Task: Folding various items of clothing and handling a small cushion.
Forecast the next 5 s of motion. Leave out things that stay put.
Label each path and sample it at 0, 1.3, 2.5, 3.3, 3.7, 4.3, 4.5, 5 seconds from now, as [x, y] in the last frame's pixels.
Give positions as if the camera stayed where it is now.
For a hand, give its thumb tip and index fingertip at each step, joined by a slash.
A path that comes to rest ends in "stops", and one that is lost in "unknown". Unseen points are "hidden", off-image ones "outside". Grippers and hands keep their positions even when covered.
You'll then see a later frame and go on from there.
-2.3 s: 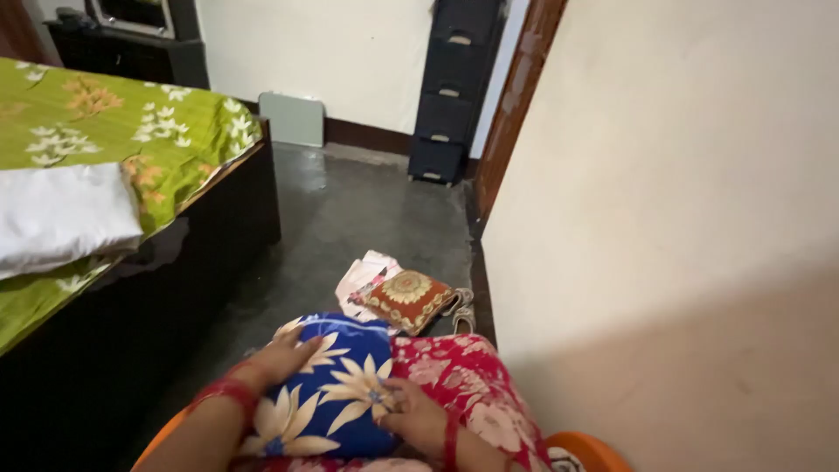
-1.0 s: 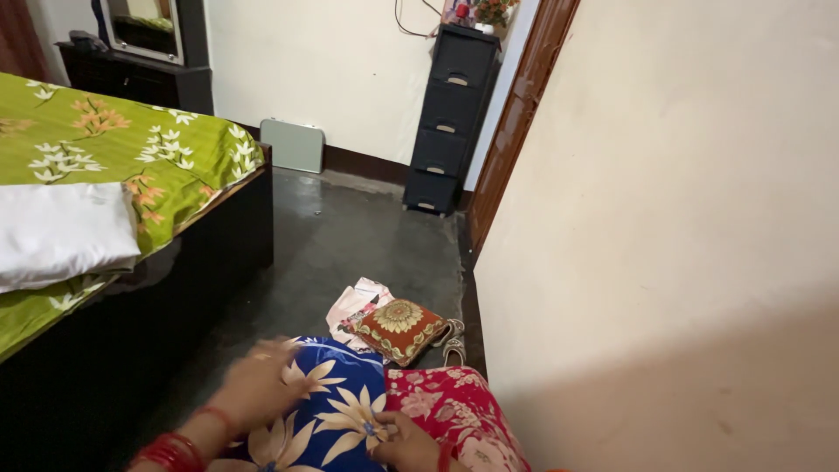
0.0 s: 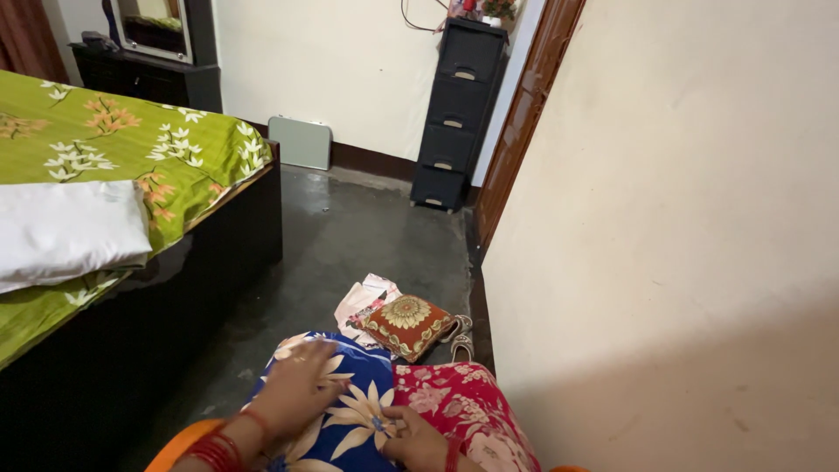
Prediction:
blue floral cloth: [321, 403] [317, 403] [329, 402] [329, 345] [264, 316] [314, 355] [321, 379] [342, 378]
left hand: [342, 381]/[327, 344] [356, 404]/[351, 380] [355, 438]/[356, 407] [321, 322]/[312, 319] [242, 272]/[255, 269] [259, 276]/[290, 291] [258, 299]/[284, 323] [303, 344]/[309, 299]
right hand: [384, 447]/[383, 414] [384, 450]/[383, 415] [389, 415]/[389, 395] [428, 371]/[428, 359] [417, 385]/[414, 370] [435, 379]/[402, 352] [403, 394]/[394, 379] [388, 414]/[408, 361]

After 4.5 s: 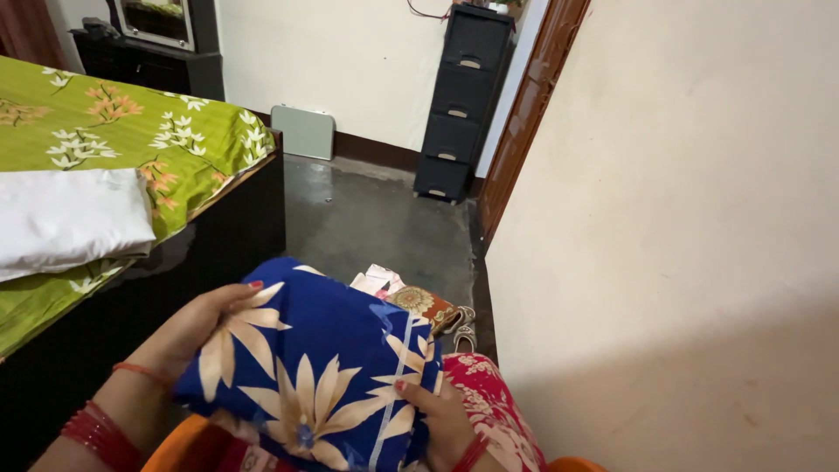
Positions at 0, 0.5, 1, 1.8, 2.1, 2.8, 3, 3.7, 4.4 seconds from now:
blue floral cloth: [319, 367] [340, 366] [365, 378] [361, 351] [298, 311] [361, 336] [333, 350] [330, 323] [327, 367]
left hand: [257, 288]/[282, 312] [301, 332]/[307, 289] [351, 345]/[363, 324] [339, 328]/[350, 320] [268, 283]/[279, 281] [325, 320]/[357, 287] [292, 312]/[323, 285] [256, 269]/[272, 252] [254, 324]/[260, 320]
right hand: [399, 383]/[391, 368] [385, 401]/[404, 350] [382, 407]/[416, 342] [313, 456]/[318, 380] [323, 447]/[321, 411] [347, 422]/[344, 368] [338, 441]/[333, 364] [366, 394]/[336, 377] [363, 409]/[357, 380]

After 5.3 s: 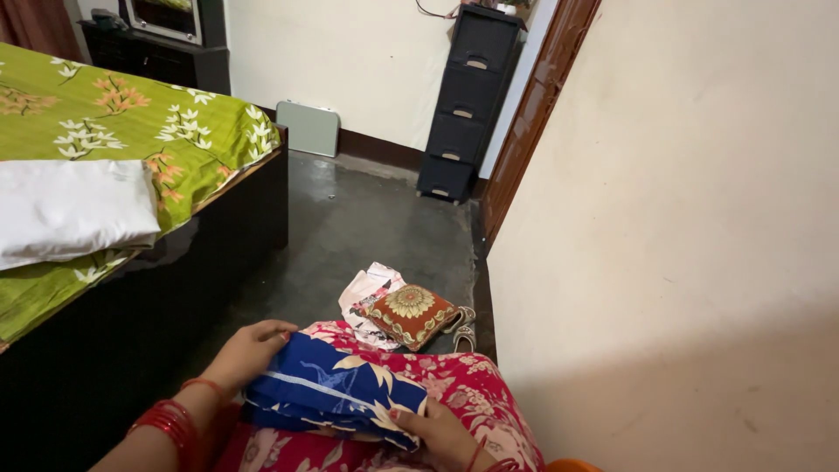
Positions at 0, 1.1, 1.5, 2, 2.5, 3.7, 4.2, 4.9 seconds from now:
left hand: [283, 336]/[294, 330] [368, 390]/[372, 352] [351, 378]/[354, 359] [341, 359]/[340, 347] [318, 346]/[293, 343] [278, 332]/[292, 343] [278, 350]/[294, 332] [285, 333]/[289, 339]

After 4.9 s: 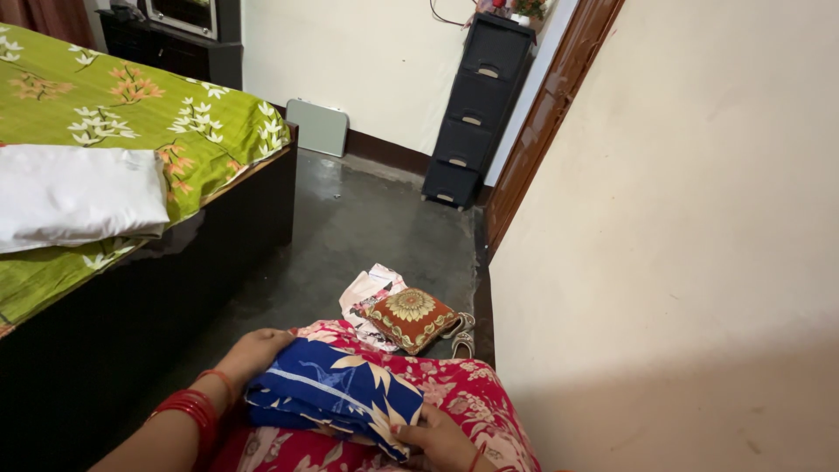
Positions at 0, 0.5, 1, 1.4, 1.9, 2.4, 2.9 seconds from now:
blue floral cloth: [336, 393] [336, 395] [336, 398] [337, 398] [338, 400] [335, 398] [378, 347]
left hand: [288, 334]/[291, 340] [295, 342]/[293, 359] [293, 351]/[288, 353] [290, 353]/[284, 349] [291, 352]/[280, 360] [328, 359]/[322, 326] [358, 371]/[375, 332]
right hand: [393, 427]/[389, 409] [394, 427]/[389, 410] [393, 431]/[391, 412] [391, 440]/[387, 414] [391, 450]/[387, 420] [398, 439]/[393, 430] [415, 340]/[397, 326]

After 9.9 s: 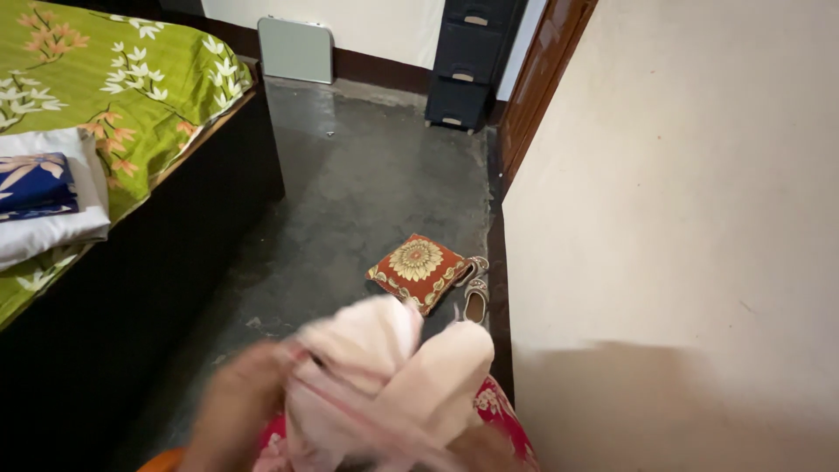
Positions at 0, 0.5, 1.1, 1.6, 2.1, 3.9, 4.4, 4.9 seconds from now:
pale pink floral cloth: [387, 389] [347, 374] [397, 407] [389, 284] [384, 271] hidden [313, 418] hidden
left hand: [302, 374]/[311, 378] [204, 318]/[176, 313] [271, 418]/[281, 405] [140, 144]/[143, 142] [99, 170]/[89, 161] unknown

